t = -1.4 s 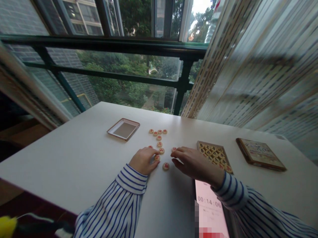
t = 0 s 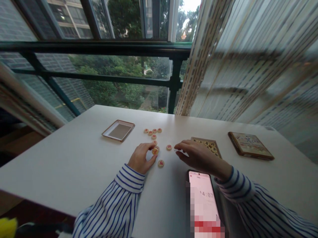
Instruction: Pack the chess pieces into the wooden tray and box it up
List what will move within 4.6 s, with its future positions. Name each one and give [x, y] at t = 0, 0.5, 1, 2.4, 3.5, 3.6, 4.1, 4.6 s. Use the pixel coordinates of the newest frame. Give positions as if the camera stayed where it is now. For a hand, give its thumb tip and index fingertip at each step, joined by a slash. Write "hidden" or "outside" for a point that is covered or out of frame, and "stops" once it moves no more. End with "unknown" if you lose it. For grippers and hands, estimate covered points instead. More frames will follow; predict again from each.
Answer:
round wooden chess piece with red character: [155, 151] [158, 150] [168, 147] [195, 128] [200, 135] stops
left hand: [155, 154]/[155, 146] [158, 153]/[158, 144] [167, 150]/[168, 141] [195, 130]/[197, 119] [202, 138]/[203, 128] [202, 138]/[203, 129] [200, 134]/[198, 130] [200, 132]/[196, 129]
right hand: [179, 153]/[175, 150] [187, 150]/[183, 147] [193, 146]/[189, 144] [208, 134]/[203, 134] [204, 135]/[200, 133] [204, 136]/[200, 133] stops

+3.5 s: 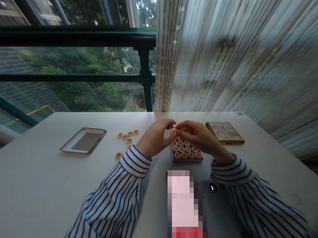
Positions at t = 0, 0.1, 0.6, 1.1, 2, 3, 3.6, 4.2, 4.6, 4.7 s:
round wooden chess piece with red character: [173, 132] [174, 132] [175, 133] [175, 132] [177, 134] [178, 135] [181, 136] [184, 141] [184, 144] [184, 145]
left hand: [176, 135]/[176, 124] [176, 135]/[176, 125] [174, 131]/[172, 127] [173, 129]/[171, 126] [176, 132]/[174, 129] [177, 133]/[175, 131] [172, 139]/[172, 133] [174, 146]/[176, 137] stops
right hand: [177, 132]/[175, 130] [177, 132]/[175, 130] [178, 133]/[174, 131] [176, 135]/[173, 130] [179, 137]/[175, 132] [180, 138]/[176, 133] [183, 138]/[179, 134] [185, 142]/[185, 144] [186, 146]/[185, 147] [186, 146]/[185, 148]

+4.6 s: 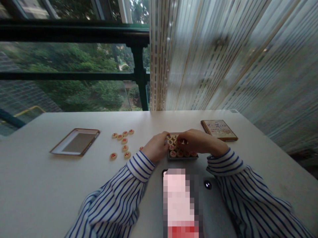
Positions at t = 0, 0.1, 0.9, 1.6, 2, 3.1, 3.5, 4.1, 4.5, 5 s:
left hand: [170, 145]/[172, 137] [170, 145]/[172, 137] [169, 144]/[171, 136] [169, 145]/[172, 137] [169, 145]/[171, 138] [170, 144]/[171, 140] [169, 143]/[170, 144] [157, 124]/[156, 124] [154, 122]/[153, 122] [140, 131]/[140, 128]
right hand: [181, 144]/[181, 146] [181, 145]/[181, 146] [180, 146]/[180, 148] [181, 147]/[181, 150] [182, 147]/[181, 151] [183, 141]/[182, 144] [183, 138]/[183, 142] [181, 131]/[179, 132] [179, 130]/[176, 130] [177, 130]/[174, 129]

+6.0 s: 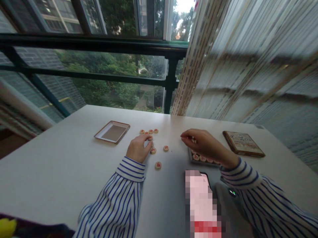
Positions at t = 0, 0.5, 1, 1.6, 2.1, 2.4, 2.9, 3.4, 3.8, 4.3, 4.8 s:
round wooden chess piece with red character: [151, 144] [151, 144] [151, 144] [151, 144] [151, 144] [151, 143] [151, 139] [153, 137] [156, 138] [166, 143] [175, 144]
left hand: [151, 142]/[152, 138] [151, 142]/[151, 137] [152, 143]/[153, 138] [151, 144]/[152, 139] [151, 144]/[152, 140] [151, 142]/[152, 138] [152, 140]/[151, 133] [153, 139]/[151, 132] [156, 140]/[154, 133] [165, 146]/[163, 138] [173, 146]/[173, 139]
right hand: [184, 139]/[181, 139] [167, 128]/[164, 129] [160, 133]/[158, 134] [160, 137]/[158, 139] [160, 137]/[158, 139] [160, 137]/[158, 139] [161, 137]/[159, 139] [162, 135]/[159, 136] [167, 136]/[164, 138] [180, 142]/[176, 141] [191, 144]/[186, 143]

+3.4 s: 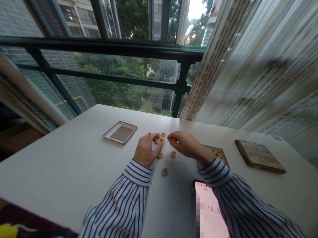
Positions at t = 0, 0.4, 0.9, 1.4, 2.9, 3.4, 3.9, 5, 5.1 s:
round wooden chess piece with red character: [161, 141] [164, 142] [175, 148] [184, 150] [221, 145] [219, 146] [218, 148] stops
left hand: [161, 143]/[160, 136] [164, 145]/[163, 137] [173, 151]/[172, 143] [182, 153]/[182, 145] [222, 146]/[217, 145] [221, 146]/[218, 146] [219, 149]/[217, 149] [217, 147]/[214, 147] [217, 147]/[215, 147]
right hand: [170, 140]/[167, 141] [176, 142]/[172, 143] [190, 148]/[185, 148] [202, 152]/[196, 151] [225, 146]/[218, 144] [223, 146]/[217, 146] [222, 148]/[216, 148] [219, 152]/[214, 145] [219, 152]/[214, 146]

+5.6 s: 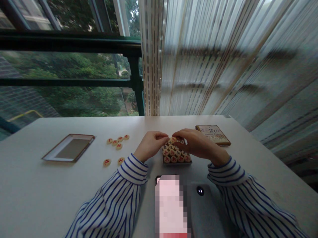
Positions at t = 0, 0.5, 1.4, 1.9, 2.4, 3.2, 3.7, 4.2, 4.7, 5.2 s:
round wooden chess piece with red character: [174, 139] [178, 143] [179, 148] [179, 150] [179, 150] stops
left hand: [170, 138]/[170, 138] [165, 142]/[164, 141] [164, 144]/[164, 140] stops
right hand: [175, 142]/[172, 139] [179, 145]/[178, 143] [181, 149]/[182, 151] [180, 151]/[183, 152] [181, 151]/[182, 153] [183, 152]/[182, 154] [183, 152]/[183, 156] [183, 151]/[183, 155] [185, 144]/[184, 148] [188, 145]/[187, 148]

